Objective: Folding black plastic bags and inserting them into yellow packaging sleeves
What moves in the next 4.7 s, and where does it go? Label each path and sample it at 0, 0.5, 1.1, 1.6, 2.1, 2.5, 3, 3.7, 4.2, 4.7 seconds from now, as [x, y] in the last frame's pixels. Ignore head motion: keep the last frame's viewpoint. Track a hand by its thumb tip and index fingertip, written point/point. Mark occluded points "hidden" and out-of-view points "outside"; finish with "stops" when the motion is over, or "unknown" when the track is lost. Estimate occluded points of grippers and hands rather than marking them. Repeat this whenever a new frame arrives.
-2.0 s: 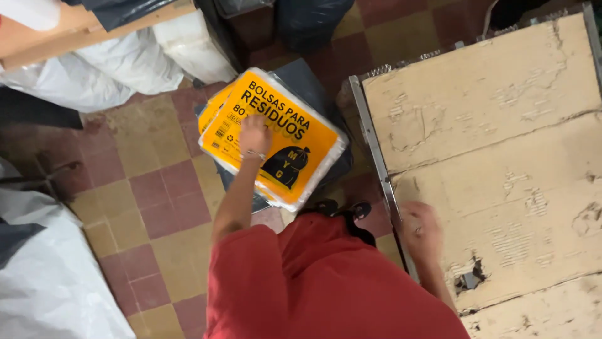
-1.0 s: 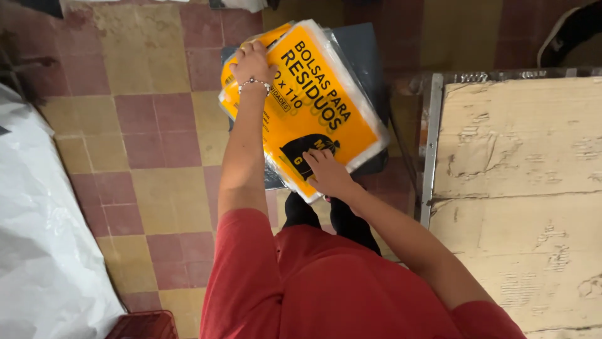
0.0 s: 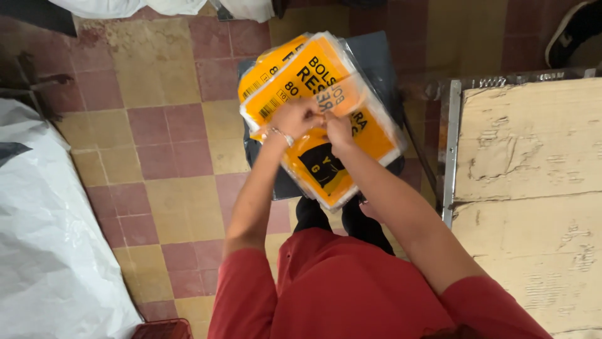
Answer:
stack of yellow packaging sleeves: [322, 122] [322, 118] [319, 115] [312, 114] [316, 122] [306, 108] [303, 105] [299, 110] [312, 102] [311, 98]
left hand: [322, 118]/[316, 113] [290, 80]/[287, 73] [291, 83]/[278, 66] [317, 111]/[307, 99] [292, 112]/[295, 106] [260, 84]/[260, 72] [257, 95]/[213, 83] [264, 143]/[260, 148] [285, 131]/[266, 122] [283, 120]/[273, 122]
right hand: [325, 109]/[328, 113] [310, 87]/[330, 98] [313, 86]/[329, 95] [323, 60]/[323, 87] [342, 107]/[364, 88] [341, 122]/[364, 89] [342, 112]/[371, 88] [339, 114]/[346, 110] [356, 102]/[373, 88] [349, 100]/[372, 86]

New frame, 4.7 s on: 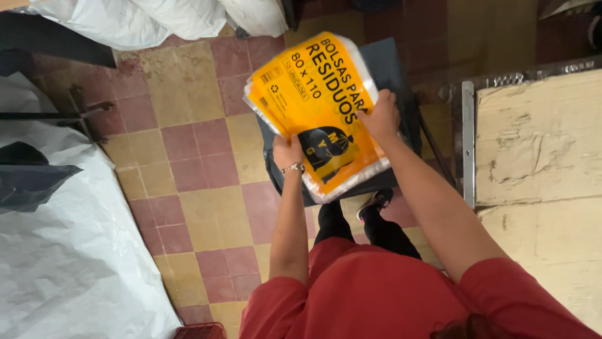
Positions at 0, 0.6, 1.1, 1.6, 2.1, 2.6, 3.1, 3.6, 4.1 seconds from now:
stack of yellow packaging sleeves: [318, 115] [344, 127] [344, 133] [354, 151] [386, 141] stops
left hand: [295, 136]/[286, 138] [306, 138]/[296, 125] [324, 163]/[326, 139] [374, 166]/[373, 144] [558, 270]/[561, 267] outside outside outside outside/[578, 234]
right hand: [357, 113]/[379, 97] [379, 148]/[389, 135] [385, 165]/[406, 135] [434, 228]/[452, 214] [547, 327]/[563, 331] outside outside outside outside

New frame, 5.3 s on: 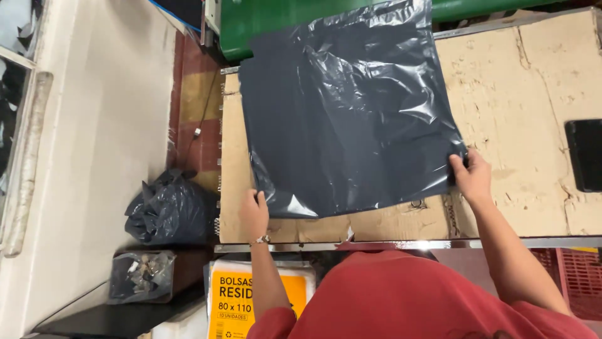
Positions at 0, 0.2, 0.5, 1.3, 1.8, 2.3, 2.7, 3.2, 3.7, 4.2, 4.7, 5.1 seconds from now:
black plastic bag: [348, 113] [355, 122] [357, 130] [352, 133] [353, 97] [354, 50] [373, 49] outside outside outside [402, 30] [386, 84]
left hand: [261, 192]/[259, 195] [263, 187]/[261, 188] [267, 203]/[266, 201] [326, 204]/[311, 182] [333, 143]/[319, 123] [324, 106]/[308, 88] [329, 93]/[327, 87] [255, 88]/[286, 88] [266, 110]/[262, 109] [298, 103]/[291, 86] [263, 84]/[263, 81] [274, 181]/[278, 181]
right hand: [454, 155]/[458, 162] [467, 160]/[474, 174] [472, 171]/[473, 181] [395, 202]/[400, 170] [366, 146]/[371, 116] [371, 85]/[378, 60] [412, 47]/[437, 34] [427, 47]/[435, 36] [437, 90]/[436, 86] [399, 80]/[402, 61] unknown

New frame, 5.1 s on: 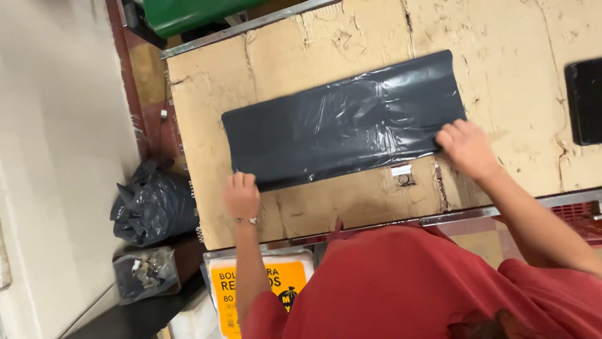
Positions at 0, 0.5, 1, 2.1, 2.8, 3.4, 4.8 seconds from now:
black plastic bag: [343, 122] [344, 123] [348, 134] [363, 163] [394, 134] [392, 155] [325, 146]
left hand: [246, 182]/[251, 182] [335, 162]/[331, 142] [336, 124]/[324, 99] [347, 202]/[341, 199] [334, 141]/[327, 147] [379, 140]/[370, 132] [284, 302]/[284, 307]
right hand: [451, 140]/[445, 140] [336, 165]/[335, 137] [329, 121]/[337, 89] [349, 216]/[342, 204] [407, 189]/[406, 187] [419, 132]/[437, 98] [354, 147]/[355, 139]

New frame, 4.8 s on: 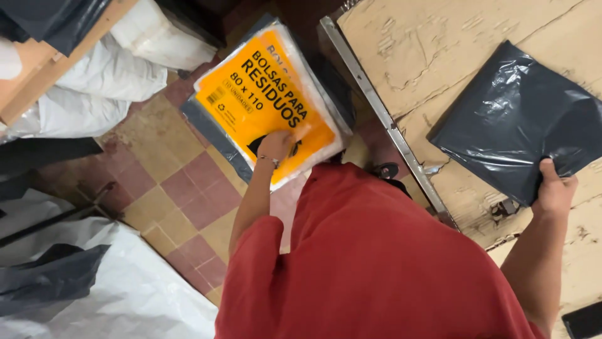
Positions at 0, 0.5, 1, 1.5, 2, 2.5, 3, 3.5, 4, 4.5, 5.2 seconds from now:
black plastic bag: [522, 122] [515, 148] [511, 219] [490, 224] [491, 202] [495, 209] [495, 194] [491, 149] [489, 146] hidden hidden
yellow packaging sleeve: [259, 102] outside [596, 15] [586, 32] [585, 27] [581, 35] [590, 34] [601, 20] [598, 30] [538, 145] [552, 153]
left hand: [290, 141]/[285, 143] [424, 23]/[428, 21] [529, 95]/[533, 88] [507, 116]/[517, 106] [525, 108]/[535, 96] [521, 110]/[517, 111] [531, 117]/[536, 105] [485, 74]/[495, 60] [474, 79]/[506, 62] [467, 155]/[486, 139] [497, 154]/[493, 119]
right hand: [545, 157]/[546, 154] [545, 190]/[547, 180] [547, 262]/[542, 258] [530, 265]/[531, 260] [531, 245]/[530, 239] [535, 255]/[536, 248] [538, 239]/[539, 234] [497, 206]/[479, 216] [590, 117]/[578, 124] [522, 208]/[518, 202] [546, 196]/[546, 204]

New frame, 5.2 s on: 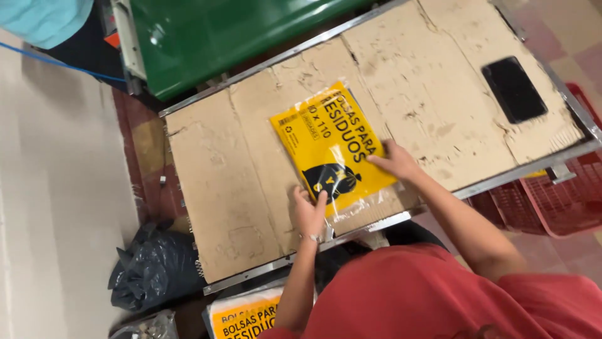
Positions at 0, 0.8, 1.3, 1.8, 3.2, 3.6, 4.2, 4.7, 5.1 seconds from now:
yellow packaging sleeve: [333, 153] outside outside hidden hidden hidden hidden hidden hidden
black plastic bag: hidden hidden outside [261, 64] [269, 123] [309, 161] [345, 193] [303, 113] [310, 133]
left hand: [326, 192]/[302, 187] [513, 231]/[508, 233] [324, 107]/[329, 111] [267, 111]/[275, 106] [340, 193]/[341, 187] [239, 277]/[251, 235] [213, 280]/[212, 281] [250, 214]/[245, 222] [254, 245]/[256, 255]
right hand: [367, 159]/[381, 148] outside outside [513, 251]/[523, 264] [333, 155]/[337, 147] [420, 141]/[413, 132] unknown

